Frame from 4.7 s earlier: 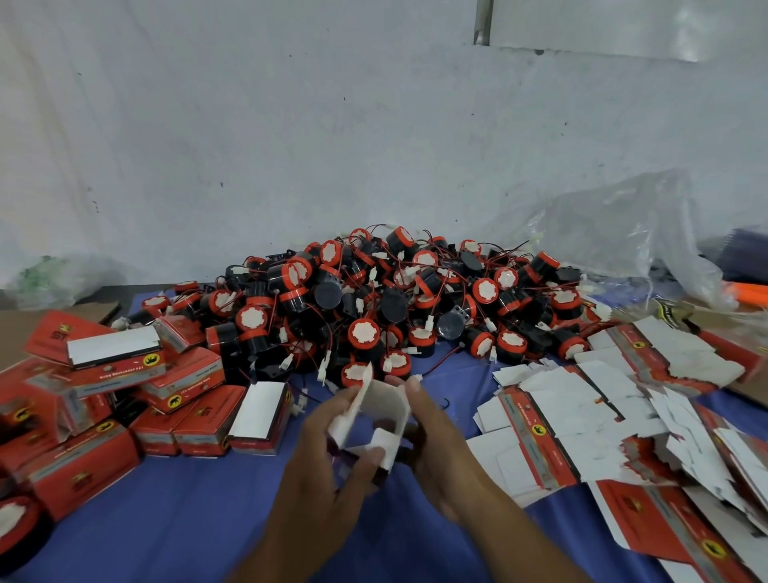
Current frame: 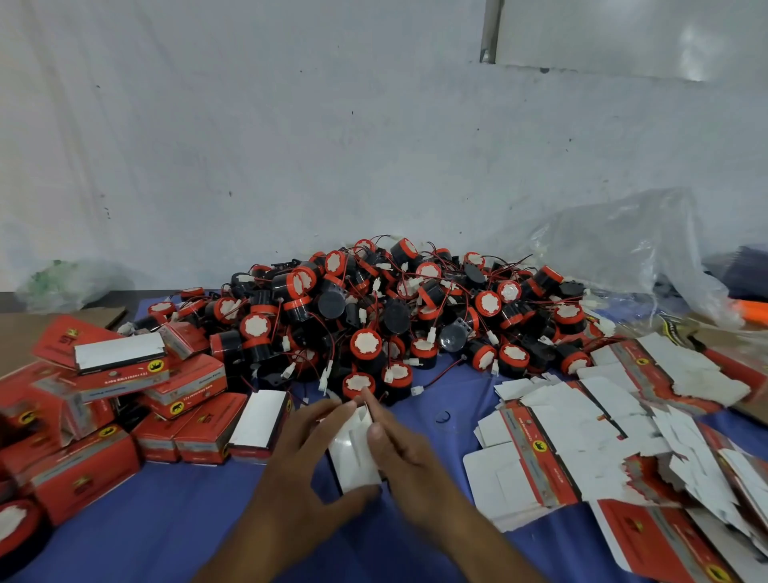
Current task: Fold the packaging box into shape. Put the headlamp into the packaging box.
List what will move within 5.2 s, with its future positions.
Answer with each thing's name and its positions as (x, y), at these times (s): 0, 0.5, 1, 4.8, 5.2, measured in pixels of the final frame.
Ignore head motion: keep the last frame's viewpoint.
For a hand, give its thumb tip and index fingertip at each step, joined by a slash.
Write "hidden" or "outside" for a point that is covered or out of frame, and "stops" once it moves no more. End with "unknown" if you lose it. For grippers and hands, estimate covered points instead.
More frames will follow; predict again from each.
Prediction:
red and white packaging box: (355, 450) (328, 424) (357, 436) (348, 434) (359, 424)
right hand: (360, 430)/(362, 385) (356, 425)/(377, 393) (381, 418)/(381, 423) (340, 447)/(342, 440) (338, 423)/(342, 401)

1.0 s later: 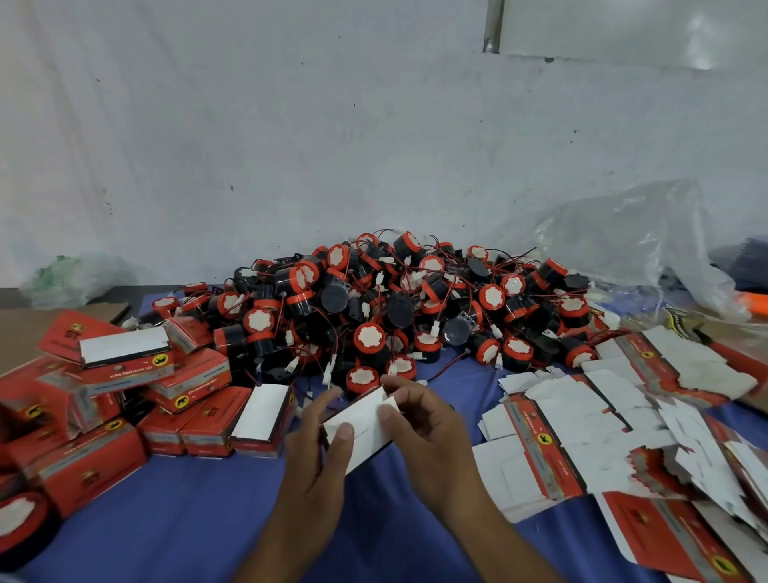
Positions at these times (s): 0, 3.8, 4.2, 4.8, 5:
left hand: (347, 444)/(345, 408) (345, 435)/(356, 425) unknown
right hand: (386, 411)/(385, 416) (344, 440)/(346, 433) (343, 416)/(346, 394) (346, 417)/(344, 399) (342, 431)/(339, 427)

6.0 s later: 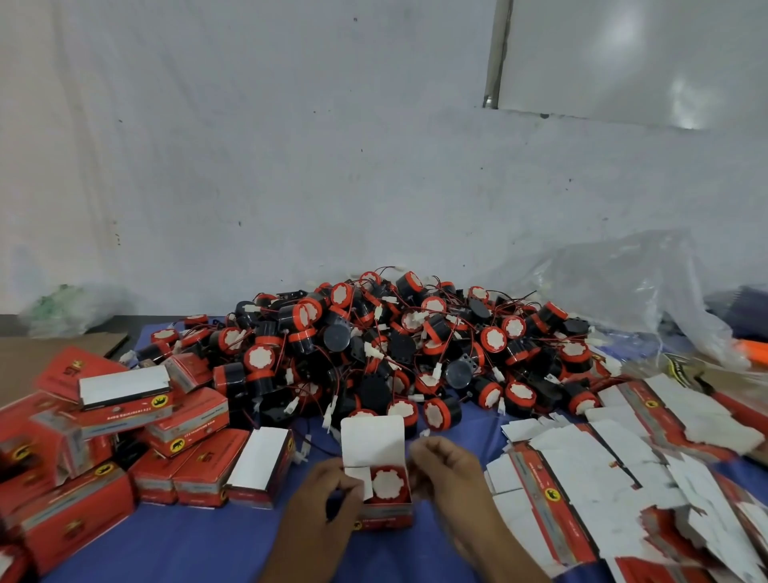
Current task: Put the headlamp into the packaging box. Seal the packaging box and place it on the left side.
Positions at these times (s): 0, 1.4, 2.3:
red and white packaging box: (377, 483) (374, 505) (369, 508)
left hand: (361, 485)/(362, 491) (351, 474)/(361, 472) (360, 493)/(367, 464)
right hand: (411, 450)/(407, 463) (375, 472)/(364, 474) (371, 482)/(357, 467)

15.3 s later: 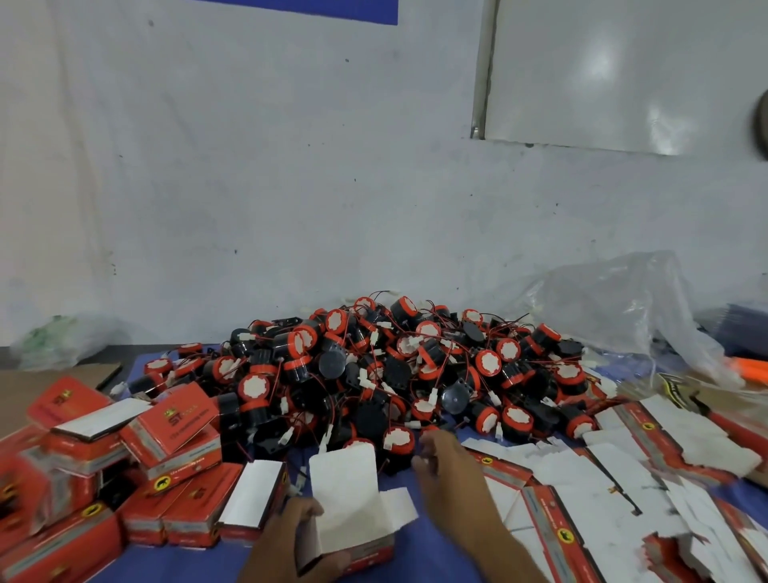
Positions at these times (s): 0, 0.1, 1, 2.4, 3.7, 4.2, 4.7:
red and white packaging box: hidden (357, 520) (359, 538) (350, 545) (367, 540) (361, 536) (361, 542)
red and black headlamp: (398, 444) (398, 444) (382, 493) hidden (374, 537) hidden hidden
right hand: (409, 456)/(414, 448) (411, 462)/(413, 423) (373, 517)/(379, 458) (341, 527)/(341, 538) (419, 528)/(418, 519) (372, 523)/(368, 483) (356, 522)/(358, 526)

